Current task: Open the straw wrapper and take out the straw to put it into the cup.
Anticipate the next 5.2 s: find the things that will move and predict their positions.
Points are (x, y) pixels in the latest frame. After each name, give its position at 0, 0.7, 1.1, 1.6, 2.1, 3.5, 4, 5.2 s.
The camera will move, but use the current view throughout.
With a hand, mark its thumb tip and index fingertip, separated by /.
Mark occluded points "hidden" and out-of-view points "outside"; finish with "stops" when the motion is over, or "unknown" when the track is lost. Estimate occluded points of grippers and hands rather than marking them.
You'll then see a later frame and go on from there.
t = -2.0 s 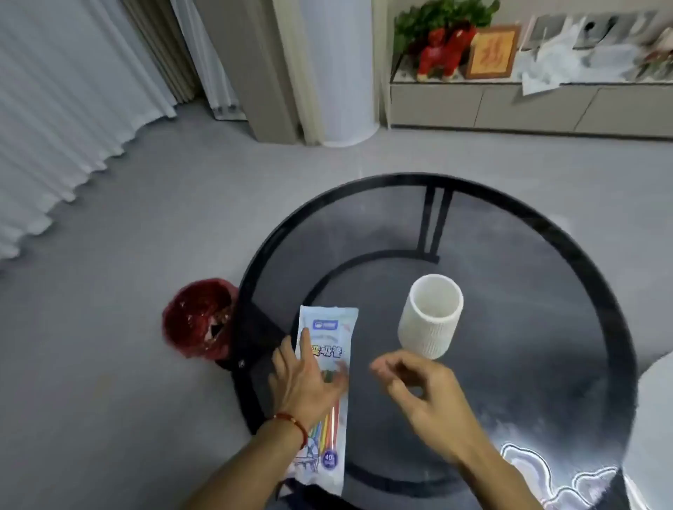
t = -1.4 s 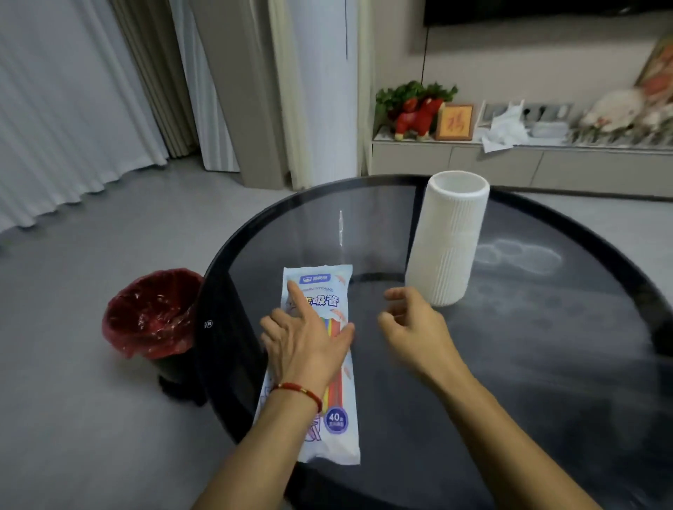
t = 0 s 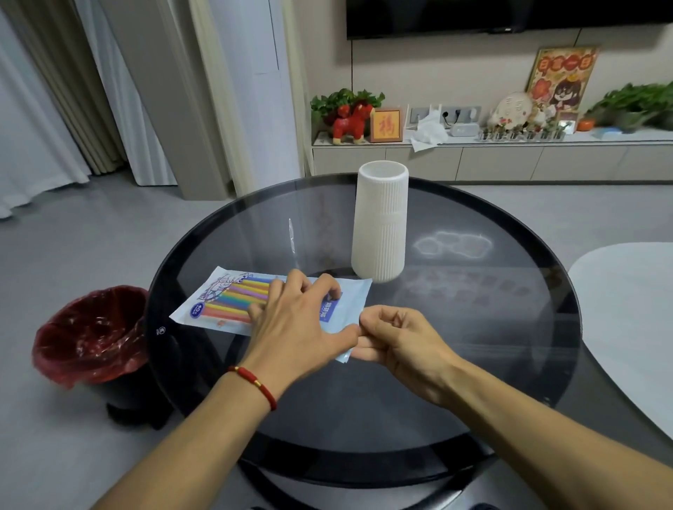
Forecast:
plastic straw packet: (271, 306) (274, 307) (278, 310) (280, 316) (280, 317) (262, 333) (249, 333) (241, 338)
bunch of green, orange and purple straws: hidden hidden hidden hidden hidden (427, 303) (484, 277) (523, 101)
left hand: (357, 325)/(334, 299) (362, 330)/(341, 315) (361, 323)/(354, 328) (346, 321)/(341, 325) (335, 347)/(346, 284) (334, 336)/(341, 298) (324, 334)/(331, 296) (322, 338)/(328, 292)
right hand: (360, 316)/(347, 324) (360, 328)/(357, 334) (362, 323)/(360, 349) (373, 343)/(398, 358) (382, 325)/(392, 329) (407, 285)/(409, 294) (467, 261)/(458, 273) (455, 119)/(448, 137)

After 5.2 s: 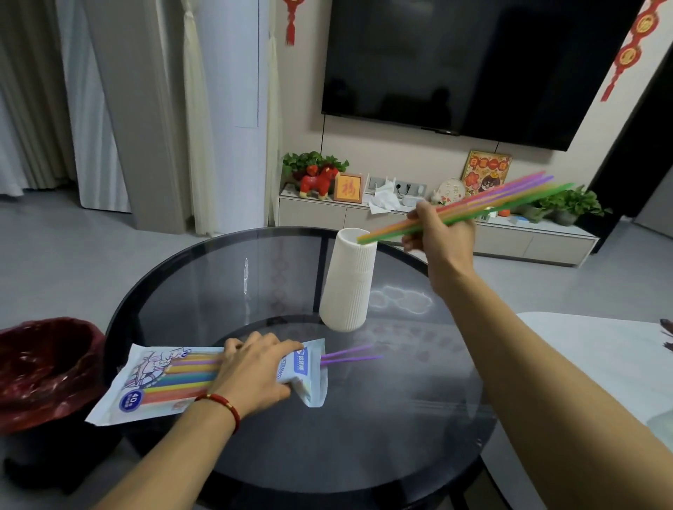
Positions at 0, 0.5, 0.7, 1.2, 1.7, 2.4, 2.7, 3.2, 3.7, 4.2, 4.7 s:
plastic straw packet: (212, 379) (214, 377) (213, 378) (214, 376) (221, 369) (218, 371) (217, 373) (187, 378) (180, 380) stops
bunch of green, orange and purple straws: (463, 208) (399, 189) (373, 219) (361, 228) stops
bunch of purple, yellow and blue straws: hidden hidden hidden hidden hidden (346, 366) (330, 369) (385, 365) (411, 344) (427, 279) (403, 292)
left hand: (292, 381)/(300, 337) (295, 380)/(300, 336) (295, 379)/(301, 336) (295, 380)/(296, 325) (292, 389)/(297, 319) (286, 389)/(303, 343) (280, 388)/(301, 342) (335, 379)/(323, 362) (349, 375)/(337, 368) (301, 359)/(295, 345) (303, 362)/(298, 347)
right hand: (417, 210)/(411, 222) (368, 210)/(365, 222) (349, 216)/(359, 227) (381, 290)/(380, 276) (329, 354)/(321, 342) (358, 373)/(358, 340) (336, 374)/(355, 371) (377, 368)/(388, 359) (353, 335)/(352, 357) (392, 293)/(393, 315) (380, 299)/(390, 320)

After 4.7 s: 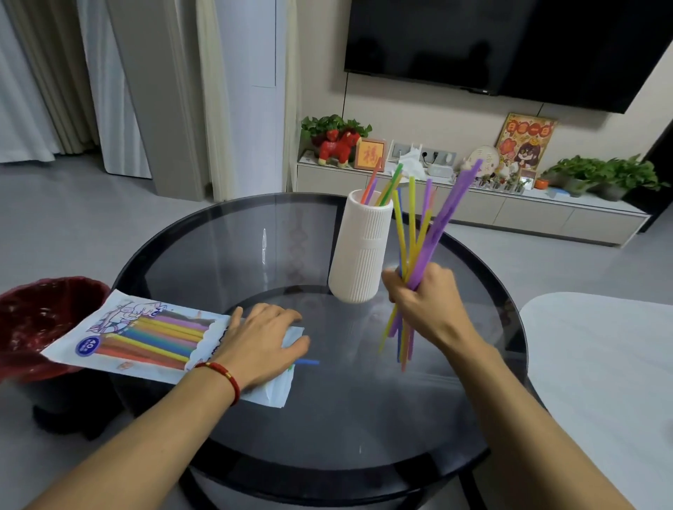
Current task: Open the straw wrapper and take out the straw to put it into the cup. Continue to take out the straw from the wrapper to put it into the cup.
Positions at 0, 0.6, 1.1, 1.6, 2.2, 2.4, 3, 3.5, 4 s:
plastic straw packet: (177, 345) (177, 345) (177, 344) (183, 347) (197, 350) (199, 349) (197, 349) (191, 346) (202, 349)
bunch of purple, yellow and blue straws: (419, 263) (421, 270) (418, 285) (416, 279) (470, 130) (433, 110) (382, 169) (380, 186) (380, 186)
left hand: (305, 333)/(302, 317) (304, 336)/(303, 316) (305, 338)/(303, 317) (312, 344)/(309, 324) (321, 338)/(316, 319) (320, 337)/(315, 319) (318, 330)/(313, 318) (310, 379)/(299, 310) (273, 437)/(303, 323)
right hand: (392, 269)/(402, 293) (386, 288)/(385, 308) (375, 320)/(380, 327) (380, 311)/(390, 330) (400, 158)/(399, 176) (381, 141)/(384, 167) (354, 142)/(373, 167) (397, 141)/(398, 129) (337, 363)/(335, 363)

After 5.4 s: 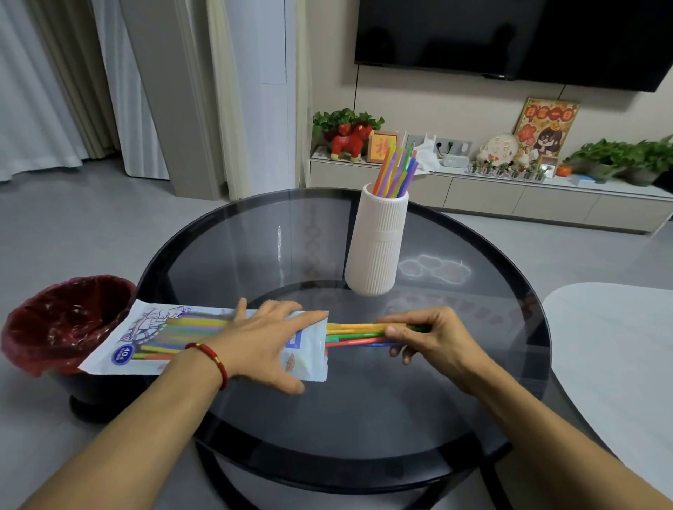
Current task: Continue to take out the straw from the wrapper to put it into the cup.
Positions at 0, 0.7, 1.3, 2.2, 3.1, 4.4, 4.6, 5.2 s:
plastic straw packet: (210, 342) (202, 347) (200, 348) (194, 351) stops
bunch of red, green, blue and orange straws: (360, 334) (391, 315) (429, 301) (436, 272) (437, 268) (499, 106) (449, 101) (394, 176)
left hand: (306, 382)/(325, 309) (341, 334)/(327, 333) (344, 340)/(329, 335) (344, 355)/(327, 348) (344, 357)/(327, 347) (342, 358)/(329, 346) (340, 356)/(328, 343) (347, 372)/(332, 340)
right hand: (387, 330)/(379, 321) (396, 301)/(370, 305) (406, 288)/(400, 306) (405, 291)/(419, 306) (402, 277)/(417, 308) (438, 126)/(433, 147) (407, 136)/(414, 160) (387, 142)/(405, 115)

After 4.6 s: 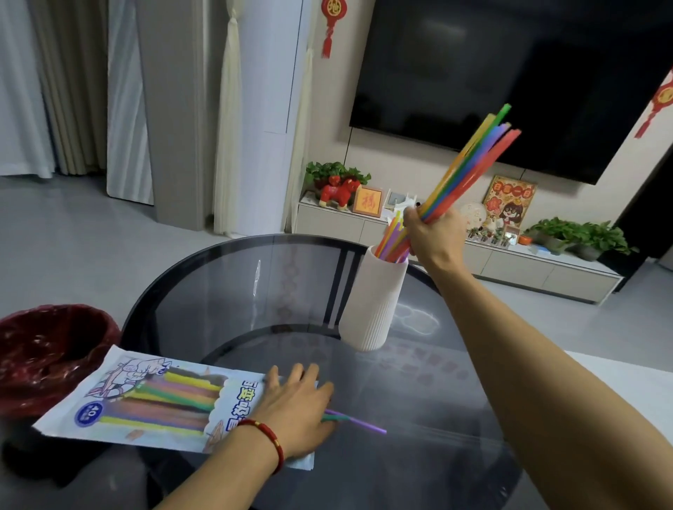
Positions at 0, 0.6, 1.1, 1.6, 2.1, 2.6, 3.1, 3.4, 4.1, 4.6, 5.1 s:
plastic straw packet: (187, 404) (185, 403) (190, 406) (219, 395) (192, 402) (184, 401) (201, 413) (185, 414) (174, 416) stops
bunch of red, green, blue and orange straws: (449, 187) (396, 242) stops
bunch of yellow, teal and lilac straws: hidden hidden hidden hidden (346, 396) (374, 397) (397, 381) (412, 370) (504, 296) (427, 314) (435, 325)
left hand: (335, 414)/(322, 399) (343, 433)/(326, 396) (293, 478)/(320, 366) (305, 438)/(334, 353) (290, 450)/(314, 362) (332, 407)/(319, 396) (349, 403)/(338, 388) (336, 404)/(326, 388) (336, 410)/(325, 397) stops
right hand: (412, 212)/(416, 232) (395, 215)/(411, 193) (380, 351)/(377, 345) (333, 403)/(328, 398) (381, 396)/(369, 388) (407, 398)/(397, 377) (364, 373)/(366, 393) (394, 356)/(393, 372) (478, 298)/(473, 315) (407, 327)/(414, 338) (400, 343)/(406, 359)

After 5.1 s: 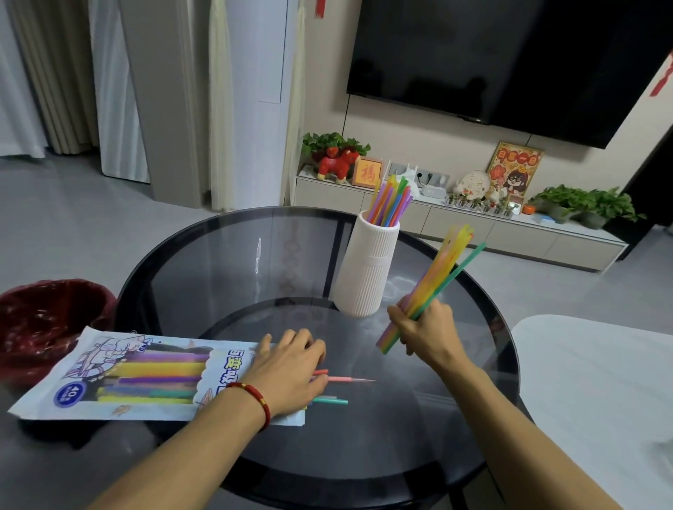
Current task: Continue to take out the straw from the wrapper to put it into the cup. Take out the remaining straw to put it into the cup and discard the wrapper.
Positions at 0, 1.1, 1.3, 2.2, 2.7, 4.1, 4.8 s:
plastic straw packet: (166, 379) (172, 379) (172, 379) (185, 366) (216, 356) (166, 375) (156, 388)
bunch of yellow, teal and lilac straws: (428, 289) (385, 191) (386, 205) stops
bunch of blue, purple and pink straws: hidden hidden hidden (332, 387) hidden (359, 350) (393, 320)
left hand: (327, 371)/(319, 360) (328, 376)/(326, 359) (331, 378)/(329, 341) (281, 406)/(311, 324) (301, 395)/(329, 315) (322, 364)/(310, 359) (324, 359)/(310, 361)
right hand: (392, 308)/(398, 323) (382, 170)/(393, 181) (388, 174)/(406, 148) (357, 400)/(356, 375) (333, 358)/(323, 350) (417, 334)/(408, 333) (379, 312)/(368, 323)

